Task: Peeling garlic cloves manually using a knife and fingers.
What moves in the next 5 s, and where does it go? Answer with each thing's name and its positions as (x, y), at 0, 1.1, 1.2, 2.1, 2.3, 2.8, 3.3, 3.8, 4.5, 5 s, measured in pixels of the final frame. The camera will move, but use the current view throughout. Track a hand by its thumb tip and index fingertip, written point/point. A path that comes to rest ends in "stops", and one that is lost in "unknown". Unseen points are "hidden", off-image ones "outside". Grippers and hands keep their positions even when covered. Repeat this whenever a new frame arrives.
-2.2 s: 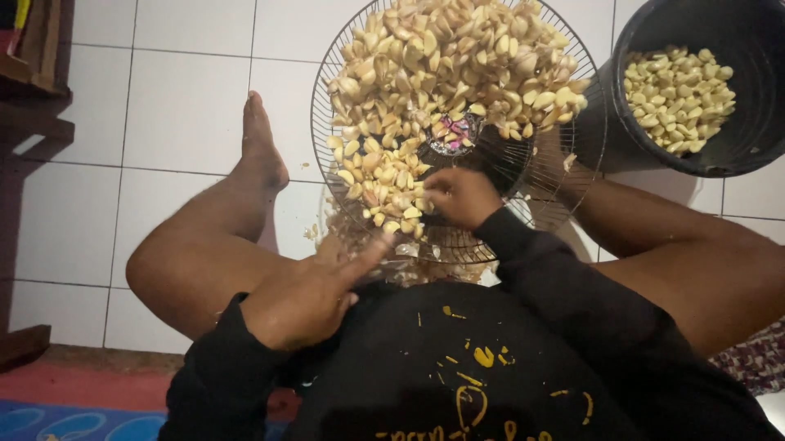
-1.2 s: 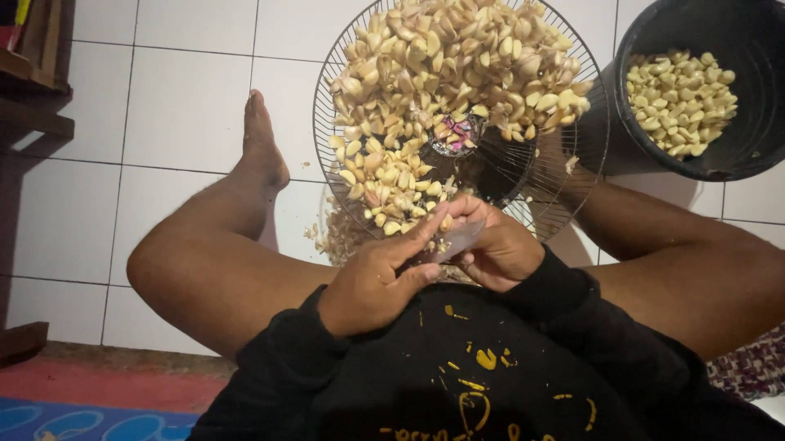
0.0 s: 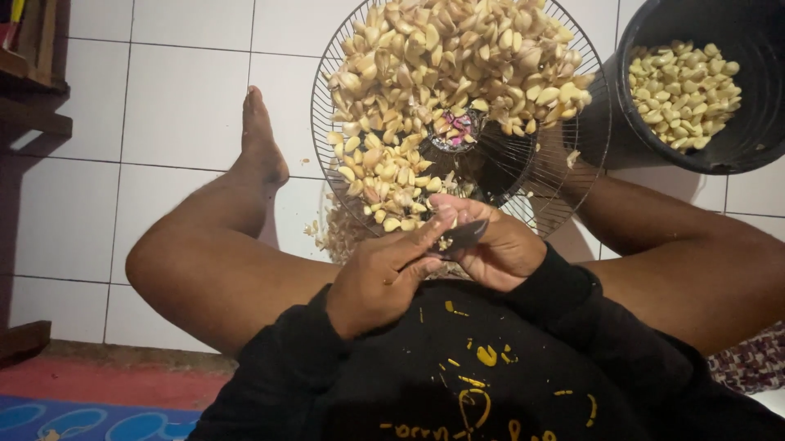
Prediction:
small kitchen knife: (456, 236) (435, 205) (447, 230) (361, 247) (365, 213) (423, 188) (411, 193) (416, 193) (426, 189) (404, 179)
handful of garlic cloves: (448, 216) (447, 221) (472, 216) (430, 206) (424, 204) (461, 187) (435, 186) (453, 195) (454, 204) (466, 198)
left hand: (440, 261)/(450, 215) (420, 246)/(421, 191) (427, 259)/(423, 186) (337, 272)/(336, 220) (360, 251)/(347, 182) (409, 220)/(419, 183) (416, 226)/(398, 172) (422, 229)/(399, 177) (430, 227)/(413, 191) (407, 210)/(386, 159)
right hand: (468, 219)/(443, 201) (448, 224)/(445, 202) (444, 228)/(442, 201) (427, 216)/(422, 202) (431, 215)/(428, 201) (463, 189)/(451, 161) (436, 206)/(439, 202) (432, 219)/(438, 191) (440, 221)/(442, 201) (452, 213)/(459, 192)

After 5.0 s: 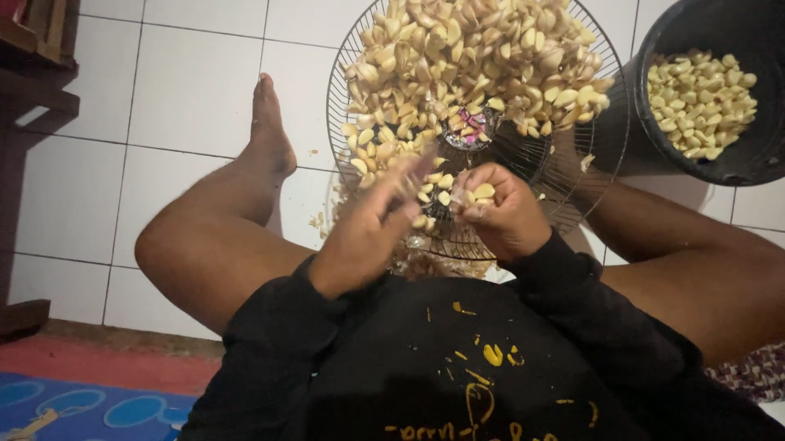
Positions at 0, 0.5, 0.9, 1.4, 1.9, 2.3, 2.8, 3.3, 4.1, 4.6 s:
small kitchen knife: (420, 172) (472, 216) (455, 205) (446, 212) (463, 208) (459, 221) (428, 197) (394, 263) (457, 224) (455, 201)
handful of garlic cloves: (478, 194) (488, 199) (473, 204) (476, 208) (478, 202) (488, 204) (469, 190) (466, 196) (461, 205) (462, 212)
left hand: (422, 202)/(401, 150) (447, 253)/(462, 198) (436, 236)/(453, 193) (435, 235)/(431, 163) (442, 243)/(450, 196) (437, 254)/(435, 177) (421, 236)/(432, 175) (376, 278)/(363, 249) (436, 255)/(448, 189) (430, 240)/(439, 189)
right hand: (464, 208)/(472, 187) (462, 206)/(481, 195) (459, 223)/(464, 199) (463, 220)/(457, 201) (470, 213)/(463, 200) (458, 218)/(467, 188) (482, 188)/(467, 190) (455, 193)/(459, 181) (465, 205)/(445, 193) (459, 210)/(452, 205)

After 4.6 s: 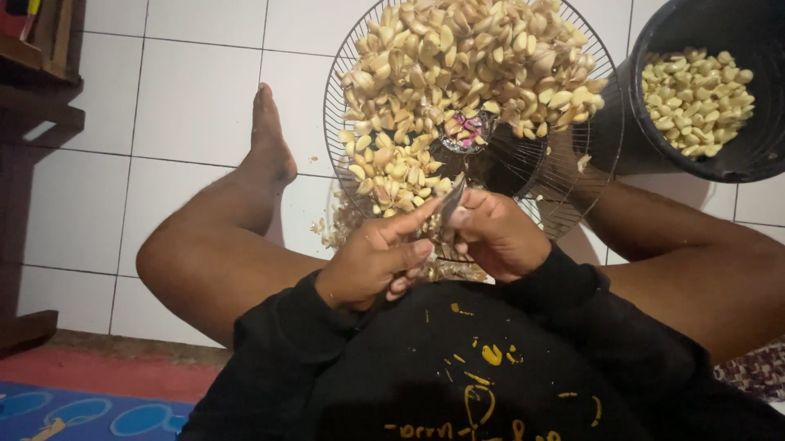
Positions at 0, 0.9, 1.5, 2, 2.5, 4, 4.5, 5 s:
small kitchen knife: (449, 203) (427, 191) (448, 214) (405, 198) (366, 245) (457, 189) (465, 219) (445, 195)
handful of garlic cloves: (457, 214) (455, 222) (478, 218) (465, 202) (431, 214) (481, 207) (476, 198) (464, 215)
left hand: (425, 243)/(434, 192) (418, 234)/(419, 177) (423, 256)/(436, 206) (393, 231)/(404, 181) (357, 272)/(342, 219) (442, 226)/(442, 185) (454, 258)/(449, 181) (429, 235)/(437, 187)
right hand: (455, 212)/(448, 208) (458, 225)/(448, 213) (459, 226)/(464, 208) (460, 196)/(451, 184) (424, 228)/(426, 212) (463, 208)/(466, 187) (470, 206)/(467, 190) (467, 205)/(452, 187)

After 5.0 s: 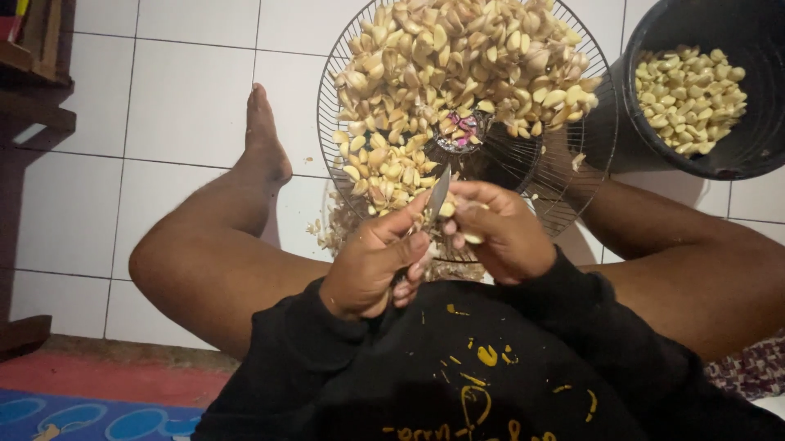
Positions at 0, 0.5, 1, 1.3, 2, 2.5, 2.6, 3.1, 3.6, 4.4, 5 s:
small kitchen knife: (438, 196) (425, 216) (440, 204) (449, 225) (443, 203) (463, 231) (461, 230) (451, 228) (440, 210) (452, 211) (446, 222)
handful of garlic cloves: (457, 216) (464, 219) (466, 211) (458, 207) (461, 202) (476, 215) (476, 215) (467, 202) (470, 213) (470, 223) (493, 201)
left hand: (422, 237)/(430, 189) (418, 244)/(417, 177) (422, 240)/(427, 186) (429, 272)/(424, 186) (427, 241)/(431, 185) (429, 254)/(447, 201) (435, 253)/(453, 200) (430, 261)/(438, 211) (420, 245)/(433, 193) (438, 249)/(447, 193) (427, 254)/(440, 204)
right hand: (460, 206)/(445, 188) (468, 209)/(445, 189) (451, 209)/(446, 195) (448, 207)/(447, 197) (462, 210)/(450, 191) (468, 205)/(454, 202) (469, 203)/(455, 201) (459, 206)/(453, 197) (453, 221)/(455, 201) (461, 208)/(456, 203) (461, 208)/(466, 201)

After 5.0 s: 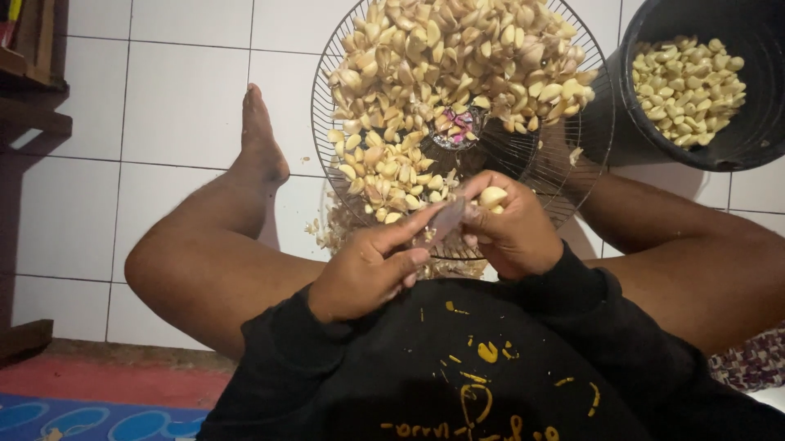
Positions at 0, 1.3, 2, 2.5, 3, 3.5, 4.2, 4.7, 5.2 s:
small kitchen knife: (443, 222) (427, 205) (374, 253) (408, 189) (394, 225) (453, 226) (455, 211) (456, 230) (446, 205)
handful of garlic cloves: (489, 200) (459, 200) (449, 206) (443, 210) (435, 218) (474, 194) (489, 201) (474, 197) (470, 200)
left hand: (425, 254)/(437, 204) (411, 246)/(420, 187) (343, 276)/(340, 246) (418, 220)/(402, 206) (390, 258)/(375, 199) (433, 257)/(440, 202) (450, 242)/(447, 197) (440, 261)/(441, 188) (425, 241)/(426, 187)
right hand: (458, 208)/(463, 200) (454, 205)/(448, 194) (433, 216)/(427, 209) (420, 233)/(425, 213) (426, 232)/(433, 225) (455, 208)/(448, 204) (456, 202)/(467, 207) (465, 202)/(457, 192) (451, 216)/(451, 195)

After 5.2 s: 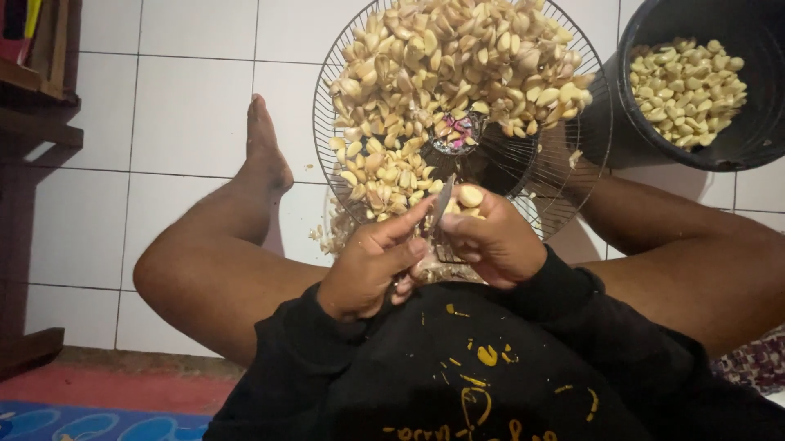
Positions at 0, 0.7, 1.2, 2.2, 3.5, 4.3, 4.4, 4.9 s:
small kitchen knife: (440, 206) (448, 231) (443, 224) (381, 256) (410, 212) (399, 192) stops
handful of garlic cloves: (465, 201) (482, 207) (476, 211) hidden (454, 189) (465, 213) (491, 201) (762, 58)
left hand: (420, 242)/(420, 189) (428, 261)/(438, 213) (417, 261)/(430, 218) (363, 280)/(355, 247) (399, 237)/(387, 177) (394, 226)/(398, 177) (385, 228)/(394, 175) (386, 224)/(390, 167)
right hand: (446, 217)/(446, 196) (447, 237)/(455, 204) (465, 210)/(456, 207) (445, 185)/(435, 175) (446, 199)/(438, 189) (456, 198)/(450, 199) (478, 172)/(471, 177) outside

